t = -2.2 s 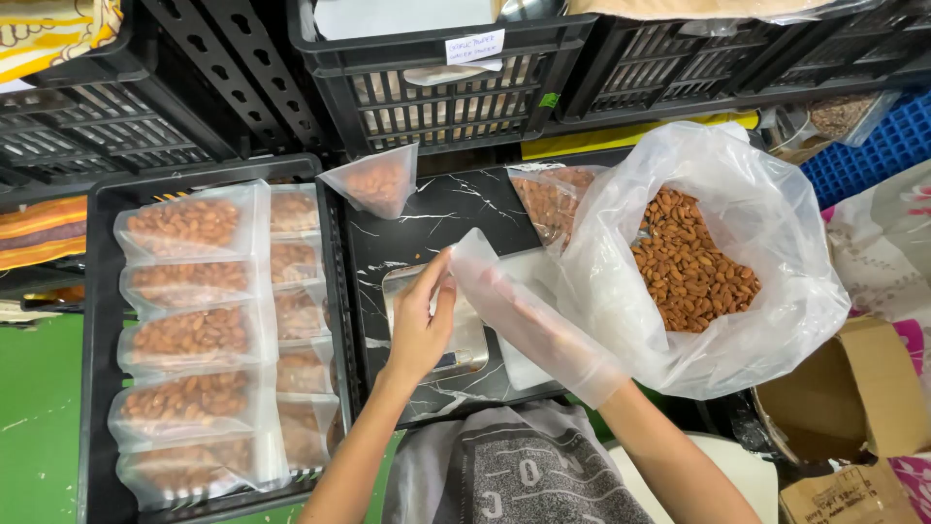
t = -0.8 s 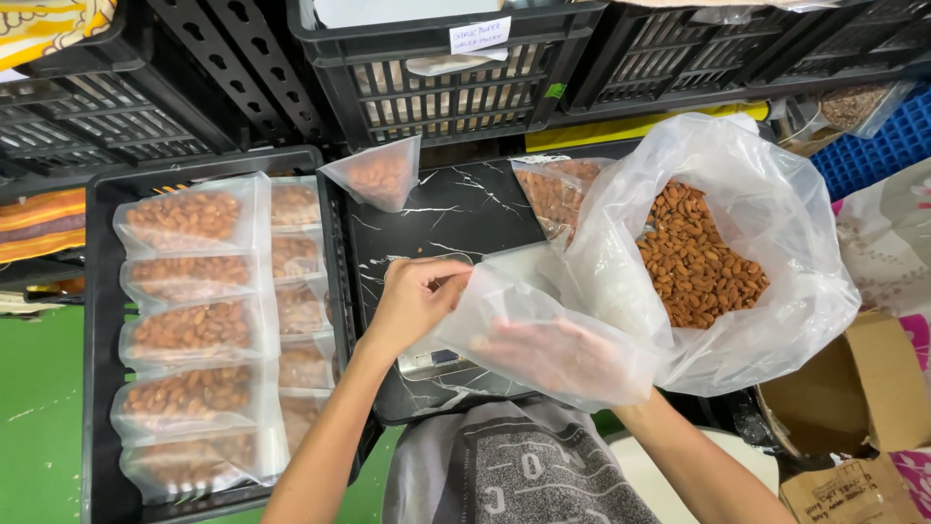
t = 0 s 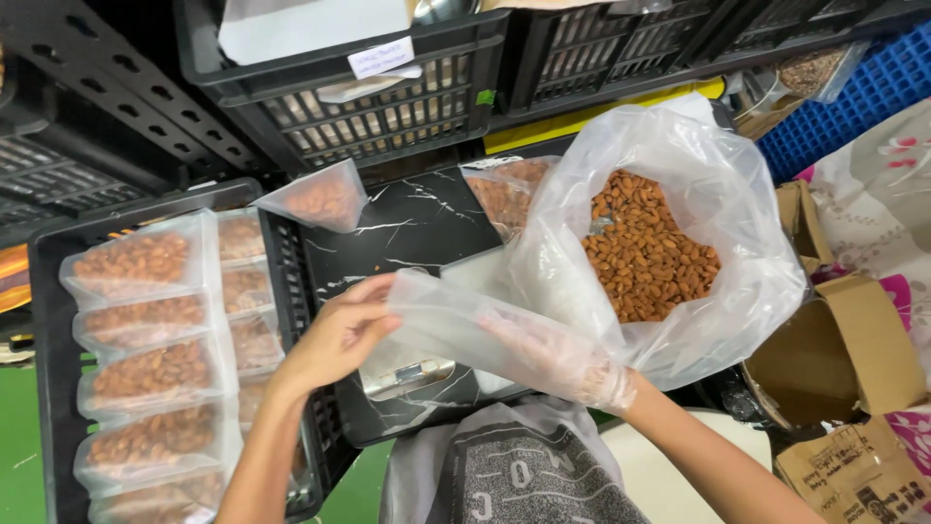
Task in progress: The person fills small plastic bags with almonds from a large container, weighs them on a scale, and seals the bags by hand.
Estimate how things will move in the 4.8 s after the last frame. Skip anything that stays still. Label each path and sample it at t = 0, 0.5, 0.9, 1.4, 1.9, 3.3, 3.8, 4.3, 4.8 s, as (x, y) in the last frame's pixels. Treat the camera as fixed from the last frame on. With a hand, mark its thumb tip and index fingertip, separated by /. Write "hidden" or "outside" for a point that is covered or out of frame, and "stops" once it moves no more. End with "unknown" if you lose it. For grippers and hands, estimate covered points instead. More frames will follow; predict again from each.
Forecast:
small translucent zip pouch: (495, 335) (534, 325) (511, 333) (459, 222) (521, 314) (568, 298) (590, 277) (571, 279) (687, 227)
large plastic bag of almonds: (655, 250) (655, 250) (650, 252) (681, 198) (684, 245) (702, 221) stops
handful of almonds: hidden hidden hidden hidden hidden hidden (614, 220) (720, 191) (767, 166)
left hand: (401, 322)/(409, 325) (577, 355)/(603, 277) (574, 289)/(574, 245) (504, 150)/(510, 143) (561, 248)/(540, 225) (570, 270)/(579, 225) (580, 251)/(567, 192) (655, 298)/(667, 201) (724, 260)/(725, 155)
right hand: (518, 336)/(485, 310) (592, 352)/(573, 326) (761, 275)/(802, 216) (903, 185)/(890, 137) (882, 245)/(866, 219) (587, 197)/(580, 208) (622, 187)/(600, 203) (732, 157)/(709, 166) (793, 126)/(780, 132)

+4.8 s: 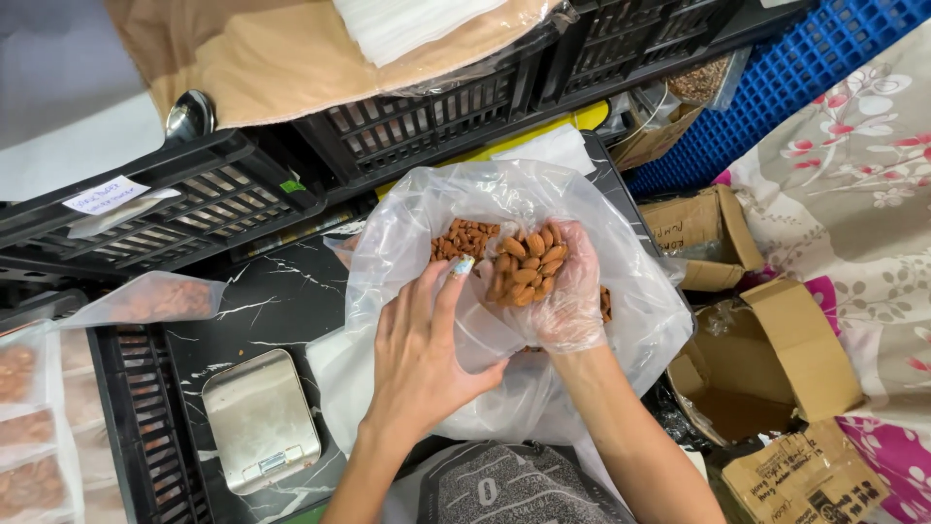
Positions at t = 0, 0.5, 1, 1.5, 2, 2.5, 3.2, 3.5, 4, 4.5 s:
small translucent zip pouch: (444, 342) (483, 302) (416, 327) (391, 333) (295, 388) (322, 374) (418, 348) (413, 344) (411, 341) (309, 364)
handful of almonds: (528, 265) (549, 234) (452, 298) hidden hidden hidden hidden hidden hidden hidden
handful of almonds: hidden hidden hidden hidden hidden (449, 313) (519, 259) (467, 294) (402, 340) hidden
left hand: (504, 362)/(462, 270) (537, 327)/(476, 224) (488, 362)/(388, 266) (456, 378)/(357, 268) (364, 412)/(221, 353) (390, 414)/(280, 348) (477, 383)/(413, 288) (475, 380)/(401, 286) (472, 381)/(395, 290) (368, 396)/(255, 333)
right hand: (550, 219)/(532, 231) (592, 171)/(564, 207) (492, 239)/(464, 253) (495, 221)/(474, 246) (428, 296)/(456, 292) (446, 282)/(444, 292) (535, 204)/(527, 225) (510, 232)/(491, 256) (472, 260)/(452, 290) (436, 246)/(453, 239)

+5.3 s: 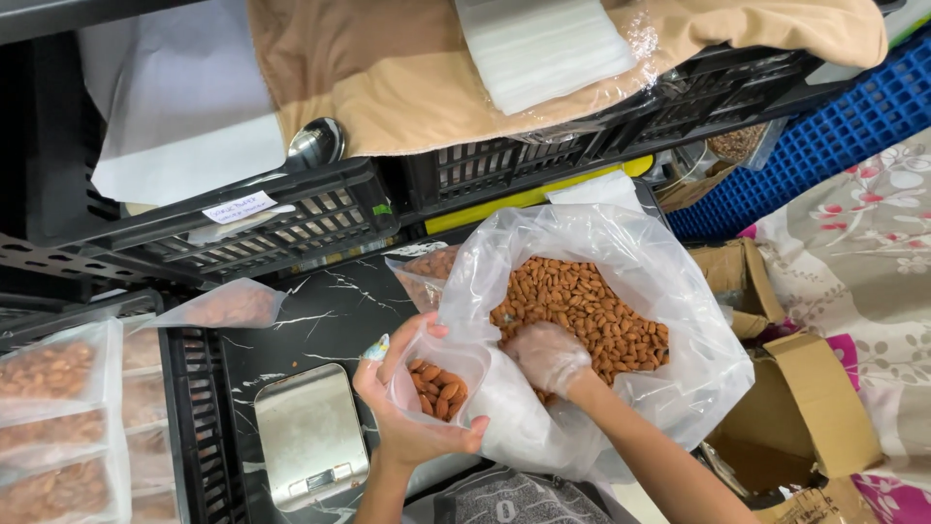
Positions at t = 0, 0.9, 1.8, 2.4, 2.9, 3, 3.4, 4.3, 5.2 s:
small translucent zip pouch: (438, 383) (495, 359) (518, 356) (513, 354) (423, 408) (417, 412) (433, 411) (384, 403) (264, 453)
handful of almonds: hidden (567, 322) (594, 320) (556, 341) hidden hidden hidden hidden hidden
handful of almonds: hidden hidden hidden hidden hidden hidden hidden (552, 325) (539, 348)
left hand: (484, 414)/(382, 348) (534, 414)/(493, 306) (563, 396)/(534, 307) (561, 392)/(522, 314) (469, 444)/(366, 398) (463, 445)/(360, 400) (478, 444)/(392, 401) (416, 419)/(333, 394) (308, 472)/(166, 484)
right hand: (509, 351)/(509, 359) (544, 294)/(527, 307) (645, 265)/(608, 278) (629, 291)/(600, 304) (586, 269)/(576, 281) (545, 282)/(539, 294) (493, 312)/(509, 275) (554, 296)/(558, 307) (547, 305)/(546, 321)

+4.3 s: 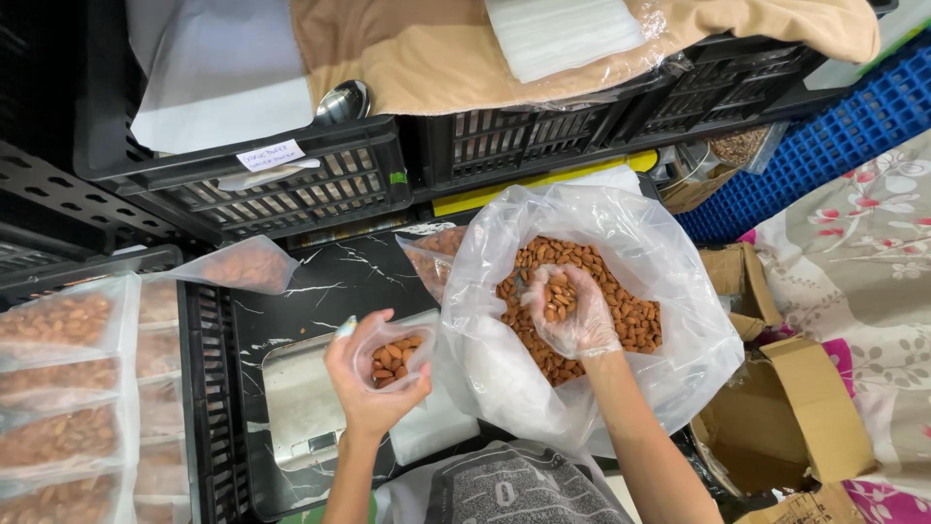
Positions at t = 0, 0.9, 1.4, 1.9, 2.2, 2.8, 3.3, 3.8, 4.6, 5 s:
small translucent zip pouch: (393, 358) (273, 401) (264, 395) stops
handful of almonds: (557, 295) (544, 311) (551, 319) (564, 344) (559, 323) hidden hidden hidden hidden hidden
left hand: (425, 368)/(350, 331) (318, 414)/(184, 411) (298, 452)/(320, 459) (468, 395)/(463, 423) (461, 388)/(459, 416) (396, 414)/(403, 432) (195, 489)/(224, 491) (191, 475)/(217, 486) (146, 483)/(180, 484) (149, 484)/(182, 486)
right hand: (560, 267)/(563, 278) (554, 270)/(552, 285) (564, 278)/(558, 296) (579, 298)/(588, 326) (567, 292)/(558, 300) (505, 309)/(495, 285) (205, 443)/(246, 422) (205, 418)/(256, 405) (264, 285)/(277, 337) (182, 368)/(219, 408)

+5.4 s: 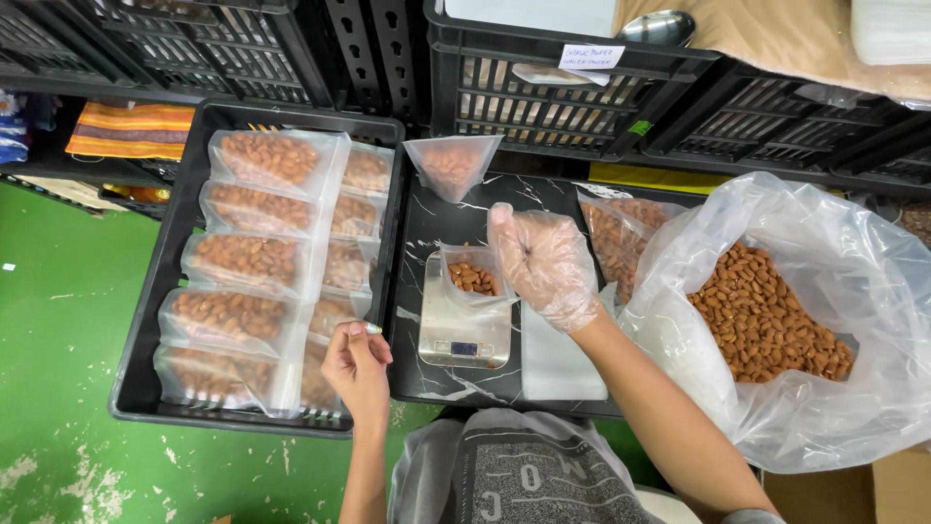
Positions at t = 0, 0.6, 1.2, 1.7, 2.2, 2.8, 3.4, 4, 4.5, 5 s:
small translucent zip pouch: (473, 278) (473, 278) (473, 278) (473, 278) (473, 278) (473, 278) (470, 276) (476, 278) (482, 287) (484, 298)
left hand: (353, 324)/(378, 336) (358, 319)/(383, 332) (476, 315)/(490, 330) (727, 316)/(729, 346) (717, 313)/(723, 340) (433, 310)/(414, 279) (474, 312)/(457, 268) (476, 313)/(463, 289) (482, 315)/(469, 288) (460, 297)/(456, 291)
right hand: (490, 220)/(514, 265) (507, 211)/(498, 236) (609, 202)/(603, 231) (924, 264)/(859, 279) outside/(886, 248) (540, 316)/(532, 231) (472, 314)/(470, 271) (480, 314)/(481, 283) (488, 321)/(486, 286) (511, 298)/(508, 286)

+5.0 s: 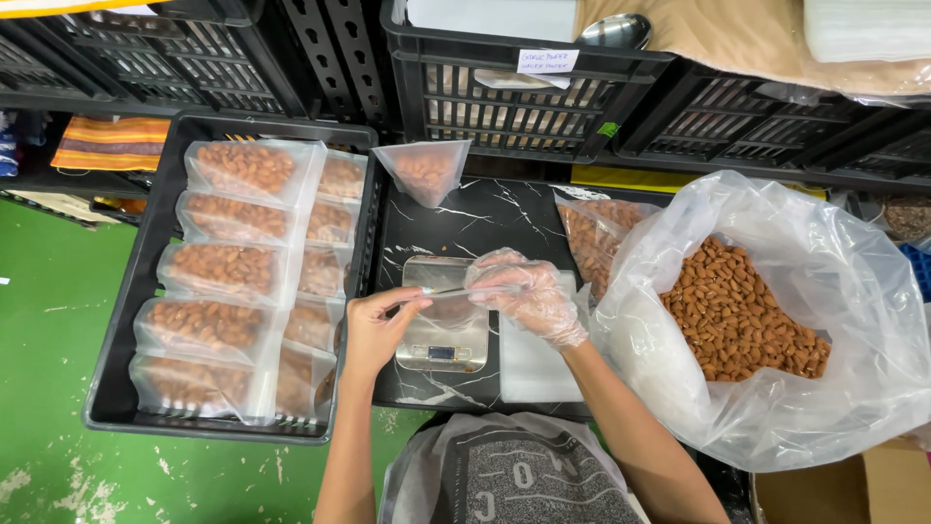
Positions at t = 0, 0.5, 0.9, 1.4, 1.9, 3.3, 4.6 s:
small translucent zip pouch: (451, 303) (444, 307) (427, 297) (418, 206) (407, 193) stops
small translucent zip pouch: (537, 349) (537, 349) (537, 349) (537, 349) (537, 349) (529, 322) (466, 280)
left hand: (428, 302)/(424, 296) (414, 302)/(411, 303) (403, 285)/(400, 291) (380, 189)/(372, 188) (470, 260)/(474, 243) (528, 287)/(526, 281) (512, 324)/(505, 306)
right hand: (476, 303)/(473, 290) (473, 297)/(466, 294) (430, 274)/(429, 283) (468, 187)/(469, 194) (523, 229)/(518, 217) (520, 298)/(522, 256) (518, 291)/(491, 270)

